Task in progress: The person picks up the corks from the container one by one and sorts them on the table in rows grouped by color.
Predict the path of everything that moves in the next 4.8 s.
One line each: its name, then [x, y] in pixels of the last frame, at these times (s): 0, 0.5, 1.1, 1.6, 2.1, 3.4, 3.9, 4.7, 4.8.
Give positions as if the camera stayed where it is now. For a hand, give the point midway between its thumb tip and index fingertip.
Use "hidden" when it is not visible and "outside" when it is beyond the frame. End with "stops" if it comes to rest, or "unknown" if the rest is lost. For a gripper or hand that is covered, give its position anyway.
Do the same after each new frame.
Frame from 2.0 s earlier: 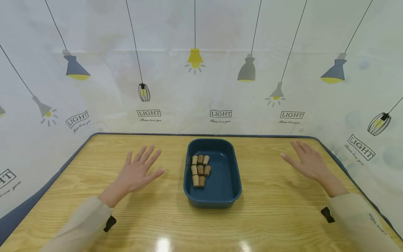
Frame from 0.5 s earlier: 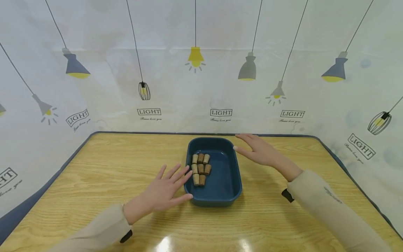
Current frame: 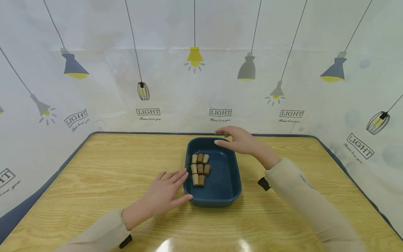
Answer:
light tan cork: [206, 159] [206, 159] [206, 159] [206, 159] [205, 159] [205, 156] [203, 147] [221, 147] [223, 148]
right hand: [215, 137] [204, 140] [204, 148] [206, 153] [205, 157] [205, 154] [203, 146] [220, 147] [222, 148]

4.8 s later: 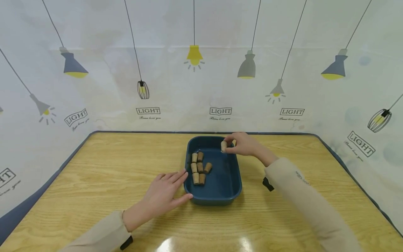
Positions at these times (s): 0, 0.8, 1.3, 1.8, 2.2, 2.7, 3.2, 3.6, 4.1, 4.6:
light tan cork: [224, 146] [245, 149] [246, 157] stops
right hand: [222, 147] [242, 148] [245, 155] [246, 157] [246, 157] [242, 144] [226, 132] [209, 132] [199, 139] [193, 143]

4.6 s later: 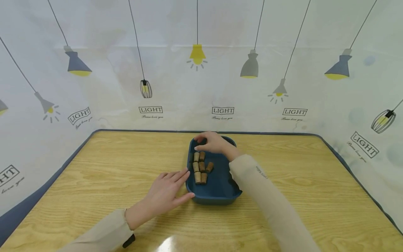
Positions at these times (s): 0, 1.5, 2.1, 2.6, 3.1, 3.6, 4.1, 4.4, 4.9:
light tan cork: [196, 157] [197, 157] [197, 156] [199, 148] [206, 143] [218, 142] [234, 143] [245, 145] [258, 152]
right hand: [196, 143] [197, 154] [197, 153] [199, 145] [205, 141] [217, 141] [231, 142] [243, 144] [256, 149]

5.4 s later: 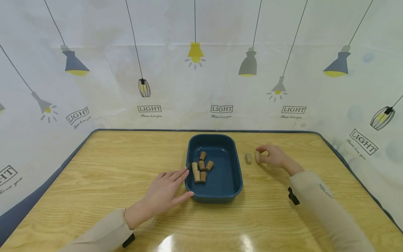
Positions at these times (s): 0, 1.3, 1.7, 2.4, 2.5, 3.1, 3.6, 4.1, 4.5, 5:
right hand: [255, 152] [253, 144] [237, 137] [210, 137] [206, 138] [194, 145] [195, 157] [195, 162] stops

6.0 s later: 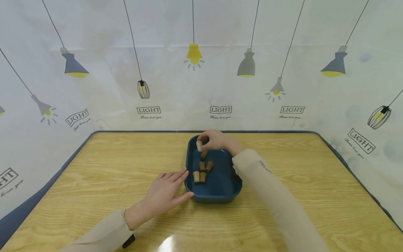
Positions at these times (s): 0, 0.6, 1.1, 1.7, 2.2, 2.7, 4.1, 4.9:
light tan cork: [199, 146] [212, 144] [223, 145] [241, 146] [255, 149] [266, 155] [270, 157] [270, 158]
right hand: [199, 144] [212, 143] [222, 143] [238, 144] [253, 147] [264, 152] [268, 153] [250, 145]

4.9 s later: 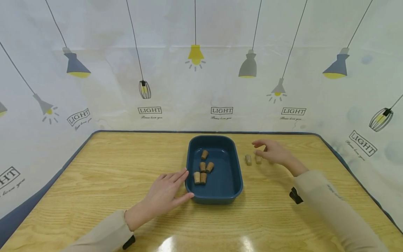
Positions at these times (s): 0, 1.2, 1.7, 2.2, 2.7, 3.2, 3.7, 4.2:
right hand: [251, 146] [204, 145] [199, 154] [198, 165] [197, 171] [197, 174] stops

